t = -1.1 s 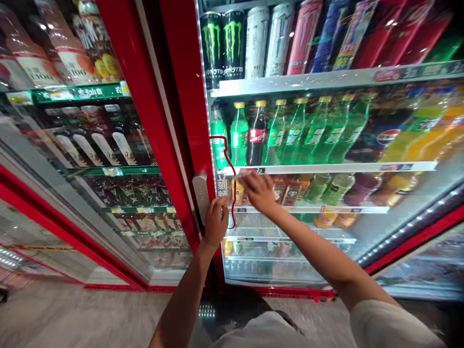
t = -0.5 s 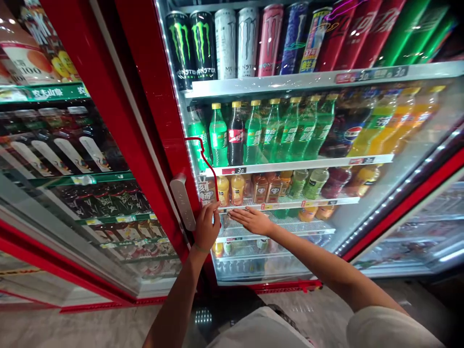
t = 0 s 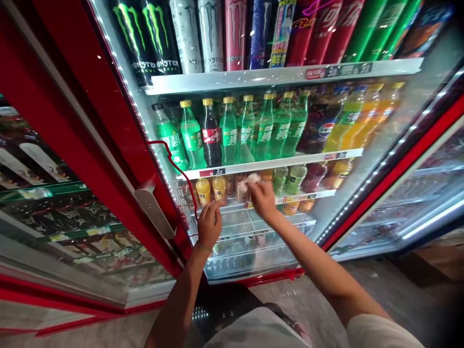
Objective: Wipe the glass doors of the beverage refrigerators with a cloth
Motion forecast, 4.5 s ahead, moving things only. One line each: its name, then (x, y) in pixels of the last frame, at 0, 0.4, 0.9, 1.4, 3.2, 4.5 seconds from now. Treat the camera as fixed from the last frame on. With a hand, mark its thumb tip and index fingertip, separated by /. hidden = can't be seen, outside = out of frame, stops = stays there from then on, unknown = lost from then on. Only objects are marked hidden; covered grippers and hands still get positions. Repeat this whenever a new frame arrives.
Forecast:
white cloth: (250, 184) (251, 183) (196, 208) (184, 211) (247, 203) (393, 166)
left hand: (217, 209)/(223, 203) (199, 210)/(202, 203) (173, 219)/(178, 212) (173, 224)/(178, 217) (234, 204)/(236, 200) (269, 194)/(266, 191)
right hand: (251, 190)/(246, 186) (253, 188)/(247, 195) (202, 214)/(191, 211) (197, 212)/(186, 210) (258, 200)/(255, 197) (370, 175)/(381, 164)

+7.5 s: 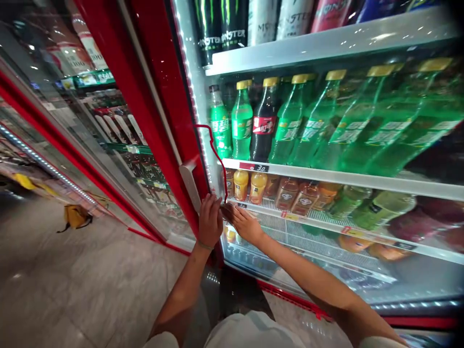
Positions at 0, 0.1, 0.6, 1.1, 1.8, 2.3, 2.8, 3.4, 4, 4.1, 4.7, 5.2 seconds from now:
white cloth: (231, 212) (227, 200) (234, 211) (285, 205) (397, 210) outside outside outside (341, 199) (305, 192) (218, 183) (269, 194)
left hand: (218, 211)/(221, 198) (211, 207)/(213, 194) (213, 202)/(217, 189) (248, 200)/(253, 186) (332, 215)/(355, 203) (408, 234)/(452, 225) outside outside (276, 202)/(285, 188) (248, 197)/(254, 184) (200, 199)/(203, 187) (233, 201)/(240, 189)
right hand: (234, 221)/(223, 211) (227, 208)/(216, 198) (237, 216)/(224, 208) (282, 214)/(268, 202) (366, 226)/(364, 208) (451, 241)/(454, 220) outside outside (313, 206)/(319, 189) (282, 201)/(284, 186) (214, 193)/(210, 180) (256, 204)/(253, 191)

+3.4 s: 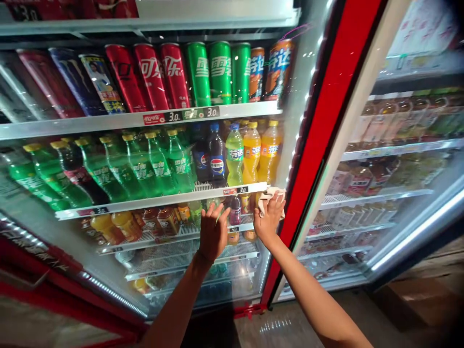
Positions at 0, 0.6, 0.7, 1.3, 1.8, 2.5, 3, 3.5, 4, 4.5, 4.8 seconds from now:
white cloth: (270, 202) (151, 220) (129, 224) (48, 242) (117, 233) (235, 222) (273, 221) (198, 235) (105, 256) outside outside
left hand: (220, 222)/(228, 210) (93, 244)/(94, 229) (64, 250)/(65, 235) outside (38, 263)/(34, 248) (194, 231)/(198, 219) (215, 231)/(221, 219) (145, 245)/(150, 235) (41, 275)/(45, 261) outside outside
right hand: (254, 209)/(257, 194) (139, 232)/(134, 219) (116, 238)/(109, 224) (43, 257)/(33, 244) (107, 248)/(99, 236) (227, 232)/(223, 222) (259, 228)/(259, 219) (187, 244)/(185, 235) (95, 267)/(89, 258) outside (5, 231)/outside

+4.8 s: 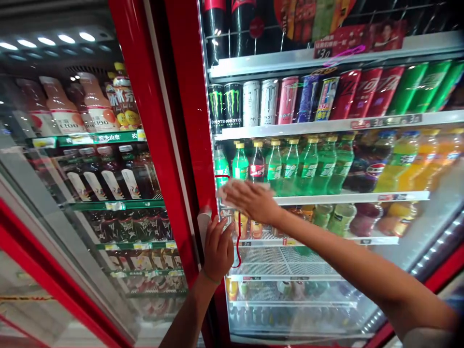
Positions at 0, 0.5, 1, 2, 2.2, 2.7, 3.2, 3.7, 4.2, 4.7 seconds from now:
white cloth: (233, 191) (259, 185) (243, 142) (463, 114) outside outside (322, 151) (221, 181) (278, 179) (390, 176)
left hand: (226, 236)/(233, 224) (239, 223)/(246, 209) (228, 196)/(229, 176) (376, 160)/(401, 133) (427, 160)/(457, 133) (406, 166)/(431, 141) (267, 174)/(264, 153) (214, 187)/(210, 163) (258, 184)/(260, 161) (370, 184)/(384, 162)
right hand: (237, 207)/(224, 193) (264, 201)/(253, 186) (240, 166)/(228, 145) (427, 138)/(463, 108) outside outside (299, 171)/(311, 148) (217, 199)/(210, 180) (271, 196)/(268, 178) (373, 193)/(376, 174)

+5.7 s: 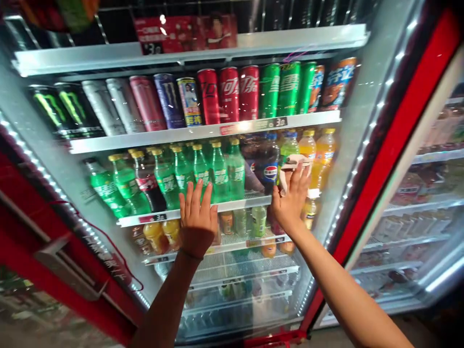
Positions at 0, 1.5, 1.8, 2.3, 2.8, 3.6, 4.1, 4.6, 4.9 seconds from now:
white cloth: (294, 170) (79, 171) (108, 204) (171, 227) (189, 212) (252, 133) (280, 260) (373, 100) (329, 203)
left hand: (212, 205)/(210, 185) (56, 246)/(42, 223) (75, 242)/(56, 220) (112, 230)/(95, 211) (141, 225)/(126, 206) (225, 176)/(222, 148) (261, 244)/(259, 227) (317, 155)/(325, 129) (310, 214)/(315, 196)
right hand: (273, 187)/(287, 165) (94, 201)/(65, 184) (120, 226)/(93, 210) (180, 243)/(159, 234) (195, 231)/(174, 217) (257, 165)/(240, 143) (292, 269)/(274, 267) (350, 135)/(360, 104) (325, 220)/(317, 203)

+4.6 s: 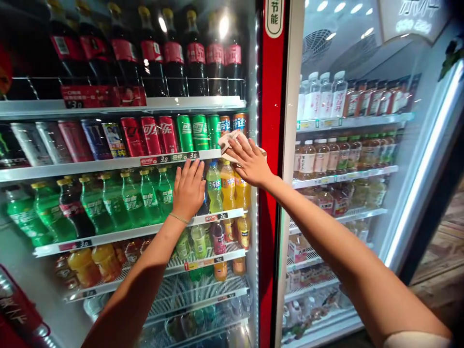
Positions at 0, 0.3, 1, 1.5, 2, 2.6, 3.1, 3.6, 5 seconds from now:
white cloth: (236, 146) (242, 221) (198, 258) (74, 291) outside (53, 276) (73, 266) (111, 159) (240, 188)
left hand: (203, 183)/(204, 165) (215, 231)/(220, 215) (146, 281)/(152, 262) (26, 319)/(23, 299) outside outside (9, 287)/outside (86, 256)/(73, 240) (189, 218)/(189, 199)
right hand: (233, 168)/(225, 149) (239, 236)/(231, 221) (193, 276)/(187, 261) (70, 312)/(57, 297) outside (57, 292)/(33, 285) (85, 278)/(64, 270) (121, 187)/(94, 169) (238, 206)/(230, 192)

